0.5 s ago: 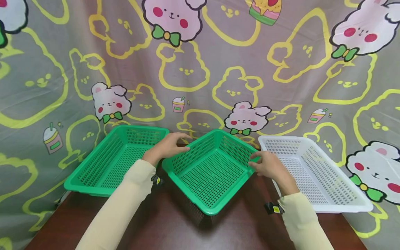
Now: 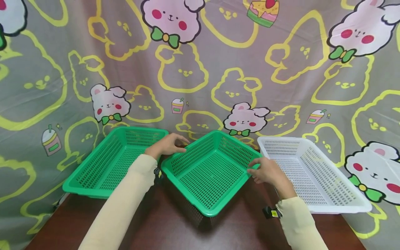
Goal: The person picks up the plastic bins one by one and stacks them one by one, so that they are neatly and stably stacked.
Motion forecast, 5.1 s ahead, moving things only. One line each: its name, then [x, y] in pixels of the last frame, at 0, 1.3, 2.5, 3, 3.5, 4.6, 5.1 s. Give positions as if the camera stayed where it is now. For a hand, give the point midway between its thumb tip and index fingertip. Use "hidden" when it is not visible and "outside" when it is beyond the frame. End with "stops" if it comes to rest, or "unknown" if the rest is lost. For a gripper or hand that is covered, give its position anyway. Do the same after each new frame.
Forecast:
green plastic basket: [211, 173] [211, 173] [213, 164] stops
left hand: [187, 147] [185, 152] [184, 151] [182, 152] [181, 154] [180, 160] [179, 163]
right hand: [248, 171] [246, 172] [249, 158] [249, 152] [248, 149] stops

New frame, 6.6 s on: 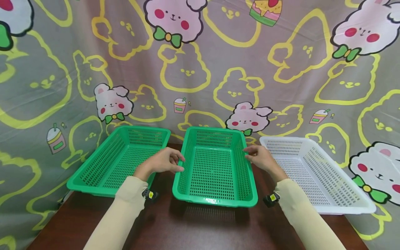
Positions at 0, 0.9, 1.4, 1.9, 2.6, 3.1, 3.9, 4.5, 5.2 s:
left hand: [184, 167] [187, 168] [187, 170] [186, 172] [185, 173] [186, 174] [185, 174] [163, 161] [124, 152]
right hand: [244, 153] [246, 155] [247, 157] [246, 157] [246, 158] [246, 159] [246, 159] [234, 150] [197, 147]

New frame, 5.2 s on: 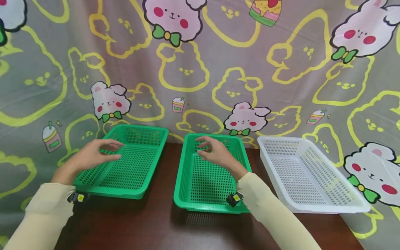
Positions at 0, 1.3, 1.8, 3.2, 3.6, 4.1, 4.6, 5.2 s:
green plastic basket: [118, 161] [118, 161] [119, 162] [132, 153] [134, 151] [140, 147] [144, 144] [156, 140]
left hand: [122, 152] [93, 155] [91, 159] [99, 156] [99, 155] [103, 152] [107, 147] [119, 142]
right hand: [196, 147] [150, 164] [149, 168] [166, 156] [169, 152] [176, 148] [183, 144] [195, 141]

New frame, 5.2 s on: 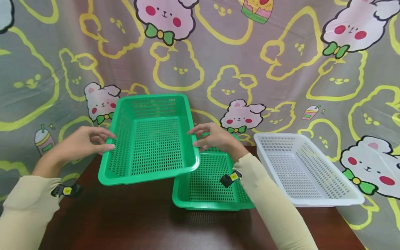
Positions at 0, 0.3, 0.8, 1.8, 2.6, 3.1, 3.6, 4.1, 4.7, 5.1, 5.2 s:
green plastic basket: [151, 140] [157, 138] [165, 138] [185, 141] [193, 141] [200, 141] [207, 144] [209, 149] [211, 155] [212, 158] [212, 159]
left hand: [114, 143] [120, 141] [129, 141] [149, 143] [159, 142] [166, 142] [173, 144] [177, 149] [179, 154] [180, 157] [181, 158]
right hand: [190, 140] [196, 139] [206, 138] [224, 142] [233, 145] [239, 147] [247, 148] [249, 154] [249, 159] stops

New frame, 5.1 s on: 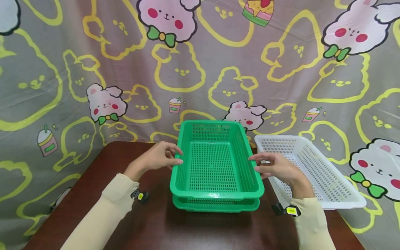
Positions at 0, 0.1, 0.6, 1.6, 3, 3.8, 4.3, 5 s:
green plastic basket: [214, 160] [214, 161] [214, 164] [215, 168] [214, 172] stops
left hand: [182, 159] [182, 160] [183, 164] [184, 169] [184, 172] [184, 172] [184, 172] [202, 166]
right hand: [252, 164] [252, 165] [250, 168] [249, 173] [248, 176] [248, 176] [248, 177] [264, 171]

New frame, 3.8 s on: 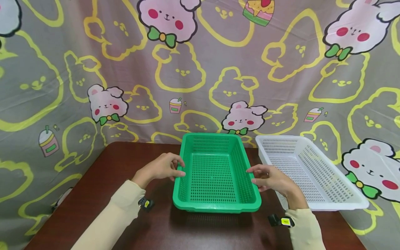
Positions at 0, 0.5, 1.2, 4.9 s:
white plastic basket: [306, 172] [306, 172] [306, 172] [303, 157]
left hand: [184, 172] [184, 172] [202, 167] [270, 166]
right hand: [249, 177] [249, 178] [265, 172] [344, 155]

